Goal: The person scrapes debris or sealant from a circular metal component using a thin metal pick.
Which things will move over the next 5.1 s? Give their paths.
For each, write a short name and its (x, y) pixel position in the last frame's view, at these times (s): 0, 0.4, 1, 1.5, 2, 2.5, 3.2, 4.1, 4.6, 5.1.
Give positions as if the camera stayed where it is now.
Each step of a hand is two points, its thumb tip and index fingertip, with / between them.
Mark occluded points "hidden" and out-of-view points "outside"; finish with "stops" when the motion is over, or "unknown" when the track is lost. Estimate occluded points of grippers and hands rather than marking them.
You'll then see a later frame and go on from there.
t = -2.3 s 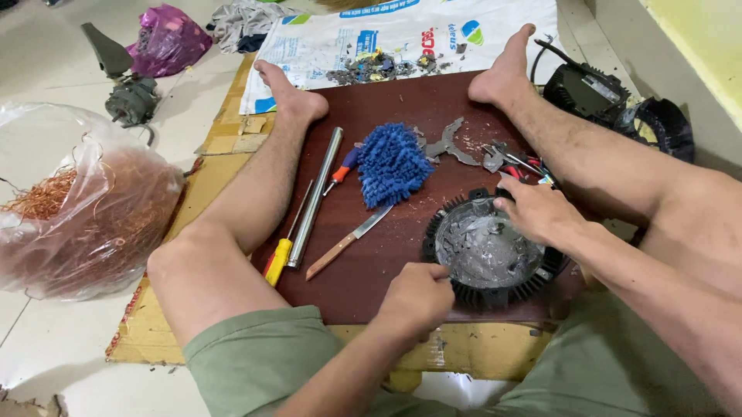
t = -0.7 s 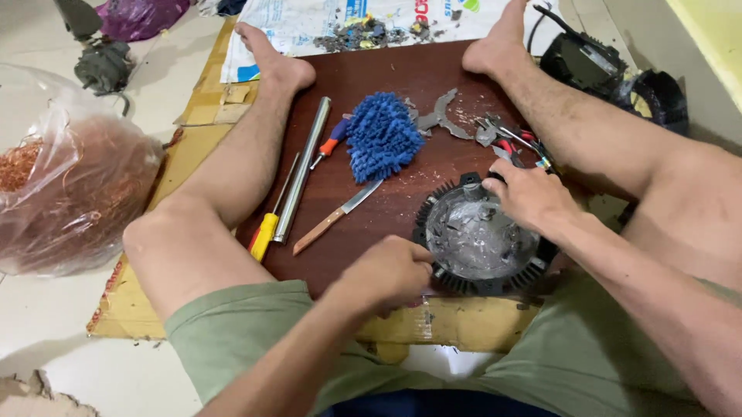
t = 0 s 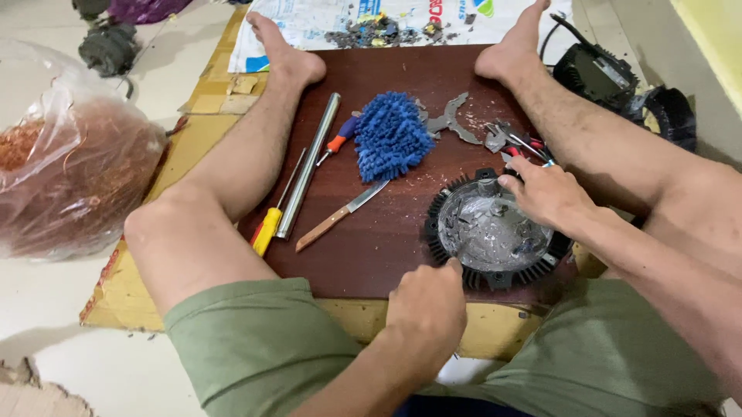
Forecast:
thin metal pick with black handle: (459, 253) (465, 246) (458, 238) (461, 249) (461, 245) (463, 245) (466, 245) (479, 234) (475, 256) (472, 270)
left hand: (450, 292)/(452, 277) (463, 260)/(466, 255) (452, 267)/(455, 262) (451, 263)/(447, 271) (447, 282)/(449, 284) (454, 295)/(444, 280) (455, 263)/(462, 265) (473, 262)/(460, 261) (467, 295)/(458, 288) (246, 14)/(255, 40)
right hand: (505, 176)/(505, 169) (512, 173)/(516, 168) (517, 174)/(520, 170) (515, 193)/(515, 189) (511, 190)/(512, 185) (514, 187)/(514, 182) (511, 189)/(512, 183) (519, 194)/(523, 187) (508, 192)/(516, 192) (511, 189)/(524, 191)

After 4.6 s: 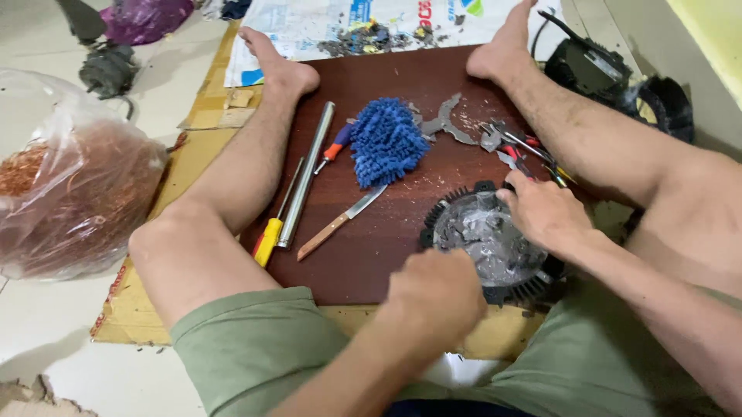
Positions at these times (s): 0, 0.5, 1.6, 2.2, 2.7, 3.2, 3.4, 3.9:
thin metal pick with black handle: (473, 257) (472, 271) (449, 251) (444, 271) (432, 269) (434, 266) stops
left hand: (464, 297)/(456, 290) (238, 32)/(249, 55) (314, 73)/(274, 29) (314, 60)/(270, 31) (305, 79)/(275, 32) (244, 35)/(251, 54) (256, 24)/(252, 50) (300, 56)/(262, 35)

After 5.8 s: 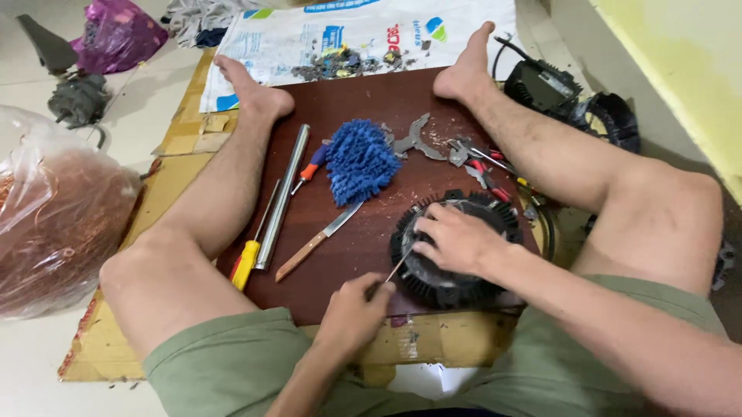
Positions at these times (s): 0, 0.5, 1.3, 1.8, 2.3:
thin metal pick with black handle: (392, 273) (389, 266) (388, 261) (386, 261) (391, 254)
clump of gray sealant scraps: hidden (438, 228) (438, 226) (422, 204) (381, 121)
left hand: (217, 55)/(232, 82) (216, 57)/(229, 83) (212, 64)/(225, 83) (228, 53)/(226, 80) (284, 100)/(244, 61)
right hand: (420, 249)/(422, 230) (443, 245)/(442, 237) (434, 232)/(444, 233) (416, 196)/(421, 210) (454, 194)/(470, 195)

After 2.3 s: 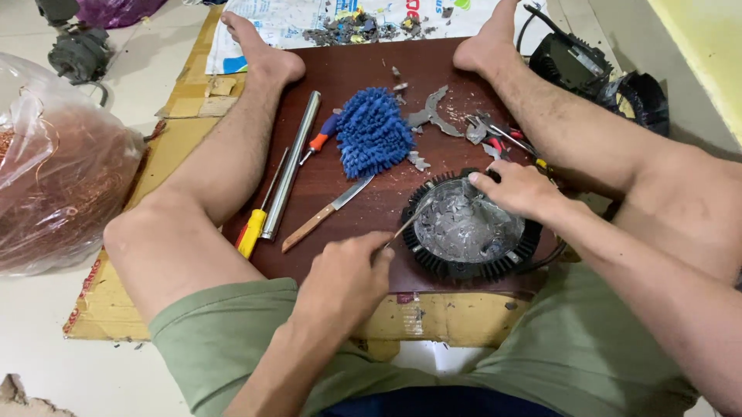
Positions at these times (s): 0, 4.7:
round black finned metal housing: (470, 226) (448, 223)
right hand: (473, 170)/(488, 172) (459, 172)/(472, 174)

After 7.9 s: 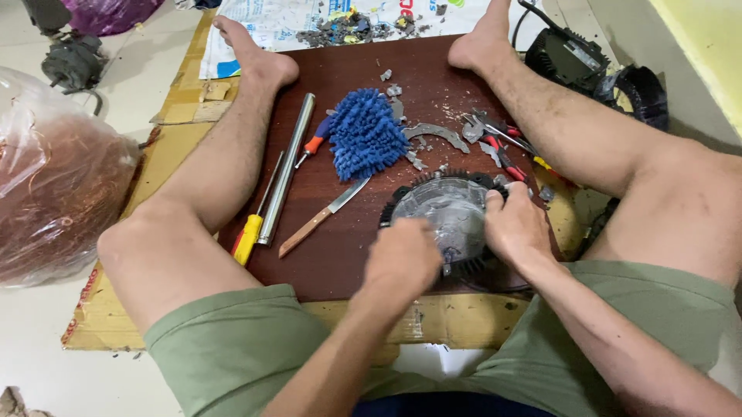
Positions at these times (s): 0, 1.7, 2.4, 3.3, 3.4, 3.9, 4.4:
round black finned metal housing: (446, 225) (441, 224) (446, 225) (450, 208) (447, 205) (449, 206) (447, 214)
thin metal pick with black handle: (427, 225) (436, 222) (418, 219) (412, 238) (404, 239) (403, 232) (397, 240)
left hand: (267, 57)/(242, 25) (238, 14)/(229, 38) (230, 12)/(229, 40) (398, 264)/(406, 252) (393, 262)/(401, 252) (384, 258)/(393, 257) (373, 252)/(387, 252)
right hand: (496, 192)/(505, 200) (485, 190)/(494, 196) (489, 191)/(498, 200) (471, 226)/(493, 229) (471, 224)/(497, 227) (465, 148)/(478, 151) (469, 166)/(479, 168)

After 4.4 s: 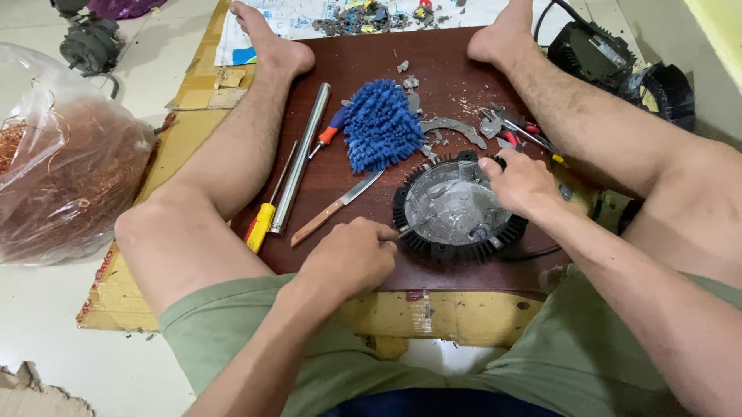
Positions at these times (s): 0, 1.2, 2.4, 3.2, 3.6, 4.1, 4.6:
thin metal pick with black handle: (409, 231) (425, 226) (385, 229) (385, 221) (398, 233) (410, 234) (403, 238)
left hand: (386, 242)/(398, 243) (435, 252)/(431, 249) (359, 237)/(365, 232) (368, 225)/(371, 223) (379, 246)/(379, 244) (403, 259)/(401, 264) (389, 261)/(394, 251)
right hand: (485, 159)/(494, 161) (496, 163)/(508, 162) (485, 166)/(493, 166) (474, 157)/(481, 155) (471, 159)/(479, 157) (479, 164)/(494, 161) (436, 204)/(437, 199)

